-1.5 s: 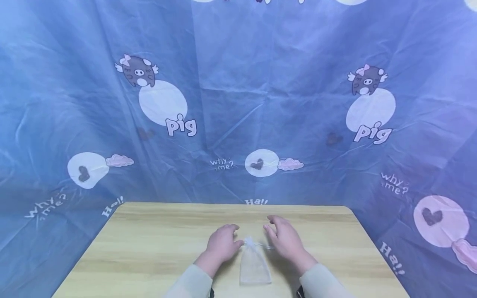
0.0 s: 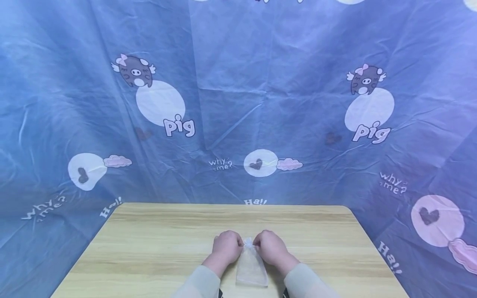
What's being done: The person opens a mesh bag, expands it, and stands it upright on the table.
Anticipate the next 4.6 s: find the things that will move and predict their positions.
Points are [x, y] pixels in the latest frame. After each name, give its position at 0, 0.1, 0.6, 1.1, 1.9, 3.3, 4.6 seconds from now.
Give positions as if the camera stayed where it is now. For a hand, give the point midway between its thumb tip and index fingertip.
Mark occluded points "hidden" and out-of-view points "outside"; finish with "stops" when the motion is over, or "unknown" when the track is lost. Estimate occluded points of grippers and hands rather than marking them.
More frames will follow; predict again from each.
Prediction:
left hand: [247, 250] [247, 250] [248, 249] [250, 238] stops
right hand: [259, 249] [260, 250] [260, 248] [261, 244] [259, 243] [260, 234] [262, 233]

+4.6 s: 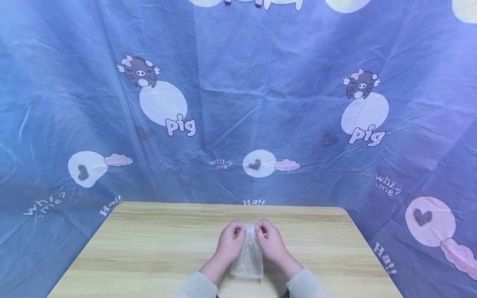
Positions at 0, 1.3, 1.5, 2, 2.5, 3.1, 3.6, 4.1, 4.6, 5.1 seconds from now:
white mesh drawstring bag: [248, 255] [251, 253] [252, 253] [251, 256] [243, 259] [242, 261] [246, 262] [251, 264] [251, 266] [249, 269]
left hand: [250, 234] [246, 237] [246, 237] [248, 238] [247, 237] [243, 237] [247, 232] [255, 248] [252, 249] [250, 252]
right hand: [260, 232] [265, 233] [265, 233] [256, 235] [253, 247] [256, 250] [260, 250] [257, 250] [258, 250] [260, 253]

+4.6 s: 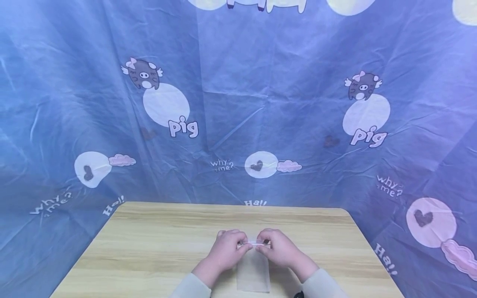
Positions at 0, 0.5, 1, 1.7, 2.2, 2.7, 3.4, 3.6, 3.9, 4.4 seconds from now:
white mesh drawstring bag: [253, 266] [252, 269] [252, 271] [253, 274] [252, 272] [252, 268] [249, 260] [250, 259] [251, 256] [250, 255]
left hand: [254, 249] [253, 252] [252, 253] [251, 259] [250, 256] [250, 251] [251, 239] [250, 240] [248, 238] [245, 233]
right hand: [261, 250] [263, 253] [265, 255] [269, 256] [267, 254] [267, 250] [267, 244] [267, 238] stops

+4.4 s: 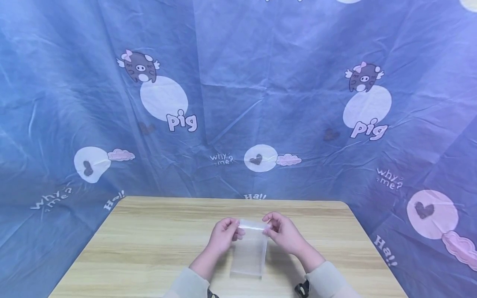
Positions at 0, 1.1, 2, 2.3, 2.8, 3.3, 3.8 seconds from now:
white mesh drawstring bag: [250, 248] [252, 241] [253, 231] [254, 230] [256, 232] [253, 234] [255, 239]
left hand: [245, 227] [252, 235] [253, 246] [248, 237] [257, 245] [255, 233] [261, 231]
right hand: [268, 229] [263, 238] [263, 239] [265, 241] [268, 239] [269, 229] [260, 229]

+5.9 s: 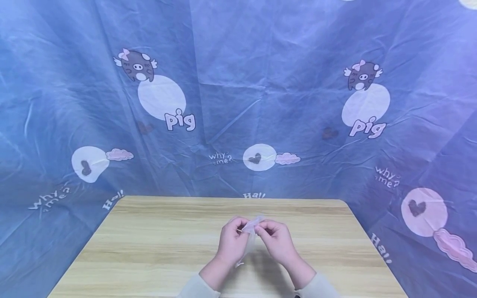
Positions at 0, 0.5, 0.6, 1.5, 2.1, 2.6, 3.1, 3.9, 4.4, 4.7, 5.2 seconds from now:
white mesh drawstring bag: [250, 236] [252, 239] [252, 238] [251, 238] [251, 236] [253, 236] [255, 229] [255, 239] [256, 238] [255, 236] [251, 224]
right hand: [259, 231] [262, 231] [263, 231] [263, 231] [265, 235] [266, 237] [265, 238] [263, 235] [269, 225] [264, 233] [268, 236]

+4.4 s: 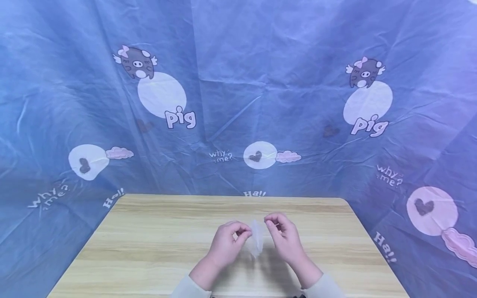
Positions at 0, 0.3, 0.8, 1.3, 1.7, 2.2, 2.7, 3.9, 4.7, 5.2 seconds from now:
white mesh drawstring bag: [256, 237] [255, 235] [251, 223] [253, 231] [254, 230] [257, 231] [259, 226] [260, 218] [253, 218] [252, 216]
left hand: [256, 235] [256, 234] [252, 232] [257, 237] [256, 235] [259, 246] [256, 239] [251, 232] [249, 231] [246, 233]
right hand: [269, 224] [264, 231] [268, 235] [260, 229] [265, 245] [271, 235] [267, 234] [263, 234] [264, 234] [269, 234]

